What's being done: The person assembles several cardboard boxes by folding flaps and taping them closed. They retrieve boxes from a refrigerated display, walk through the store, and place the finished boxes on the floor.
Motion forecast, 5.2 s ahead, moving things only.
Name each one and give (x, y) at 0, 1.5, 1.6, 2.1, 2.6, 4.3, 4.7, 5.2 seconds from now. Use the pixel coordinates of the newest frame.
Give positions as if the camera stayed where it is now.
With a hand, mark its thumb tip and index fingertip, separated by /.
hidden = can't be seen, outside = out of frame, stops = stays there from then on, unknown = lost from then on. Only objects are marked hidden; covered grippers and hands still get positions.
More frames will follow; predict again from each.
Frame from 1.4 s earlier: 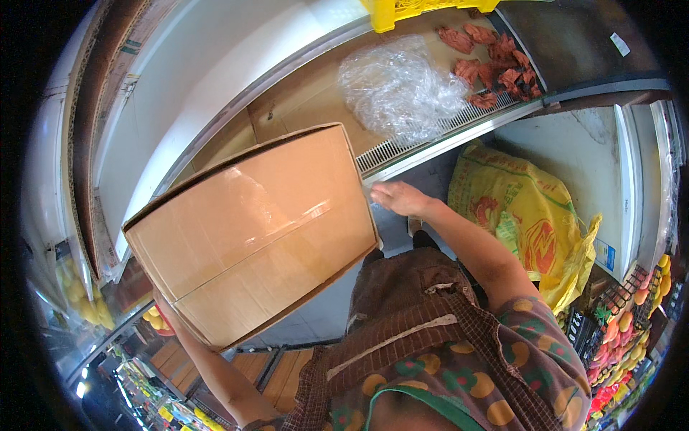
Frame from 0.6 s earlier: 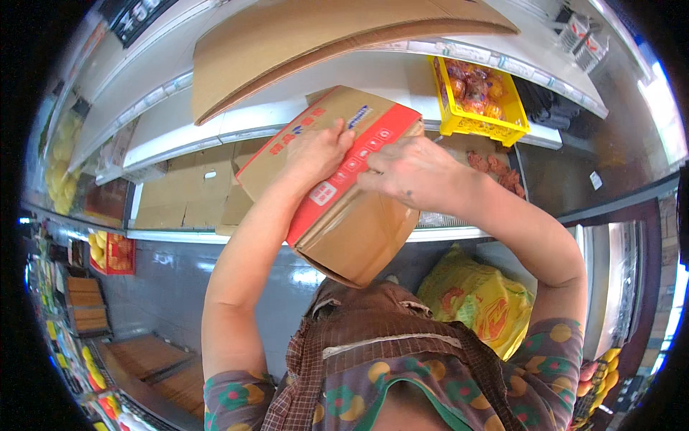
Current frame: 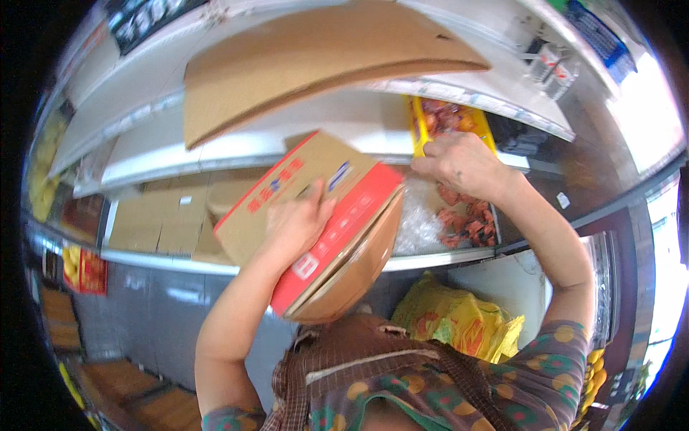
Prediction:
banana-print cardboard box: (318, 224) (299, 252) (297, 258) (287, 277) (274, 262) (306, 342) (322, 346) (302, 348)
left hand: (332, 202)/(319, 184) (280, 201)/(265, 188) (270, 201)/(259, 191) (208, 220)/(209, 210) (209, 276)/(194, 256) (256, 300)/(256, 278) (298, 298)/(299, 283) (248, 309)/(250, 306)
right hand: (434, 173)/(431, 166) (330, 285)/(318, 281) (343, 293)/(331, 287) (356, 304)/(355, 295) (394, 284)/(394, 269) (343, 391)/(330, 366) (342, 404)/(342, 370) (380, 380)/(376, 364)

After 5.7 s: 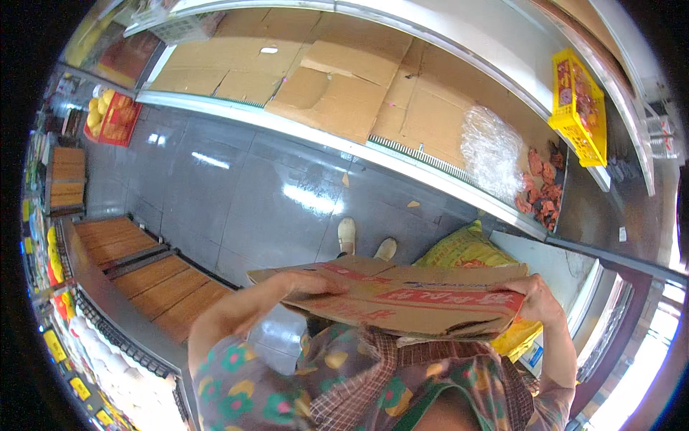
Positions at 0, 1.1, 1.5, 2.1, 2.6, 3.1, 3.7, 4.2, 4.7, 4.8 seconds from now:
banana-print cardboard box: (393, 296) (325, 163) (305, 150) (300, 151) (295, 144) (281, 140) (316, 87) (334, 67) stops
torn plain flattened cardboard: (339, 78) (339, 78) (339, 78) (339, 78) (339, 78) (355, 74) (452, 135) (478, 186) (476, 193) (468, 168)
left hand: (336, 263)/(335, 242) (293, 212)/(308, 208) (277, 203)/(286, 203) (280, 202)/(280, 206) (278, 205)/(277, 209) (234, 207)/(234, 208) (269, 106)/(273, 107) (374, 159)/(372, 160) (393, 186)/(407, 191) (375, 145)/(389, 144)
right hand: (499, 304)/(495, 284) (427, 184)/(427, 182) (407, 119)/(424, 111) (369, 143)/(393, 129) (371, 145)/(393, 134) (384, 98)/(384, 107) (498, 155)/(499, 160) (530, 238)/(534, 248) (558, 301)/(561, 297) (572, 258)/(581, 254)

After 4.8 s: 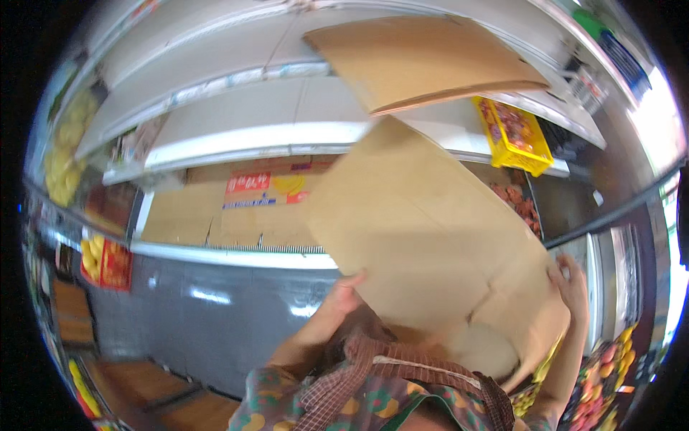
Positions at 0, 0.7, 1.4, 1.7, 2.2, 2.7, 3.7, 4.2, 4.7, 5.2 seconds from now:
torn plain flattened cardboard: (441, 248) (389, 108) stops
left hand: (361, 270)/(372, 261) (336, 168)/(338, 176) (421, 394)/(415, 390) (424, 422)/(420, 418) outside outside outside outside outside outside
right hand: (553, 271)/(560, 263) (373, 420)/(373, 422) outside outside outside outside outside outside outside outside

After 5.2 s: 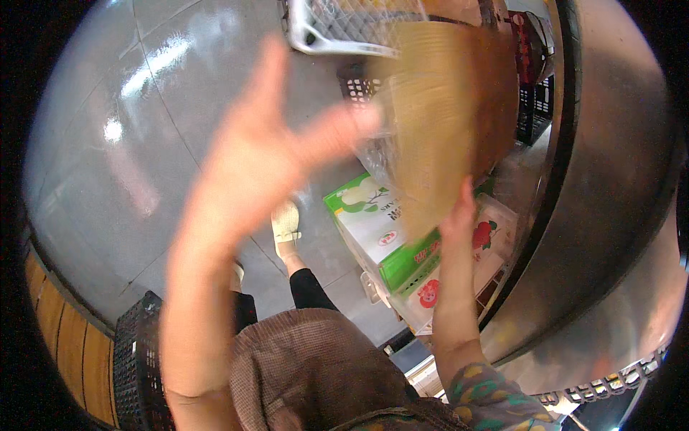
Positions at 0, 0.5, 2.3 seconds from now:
brown corrugated paper sheet: (444, 119) (239, 231) outside
white plastic basket with pink paper: (437, 129) (455, 129) hidden
left hand: (336, 127)/(275, 59) (172, 337)/(162, 318) outside
right hand: (464, 180)/(451, 167) (422, 163)/(439, 149) outside

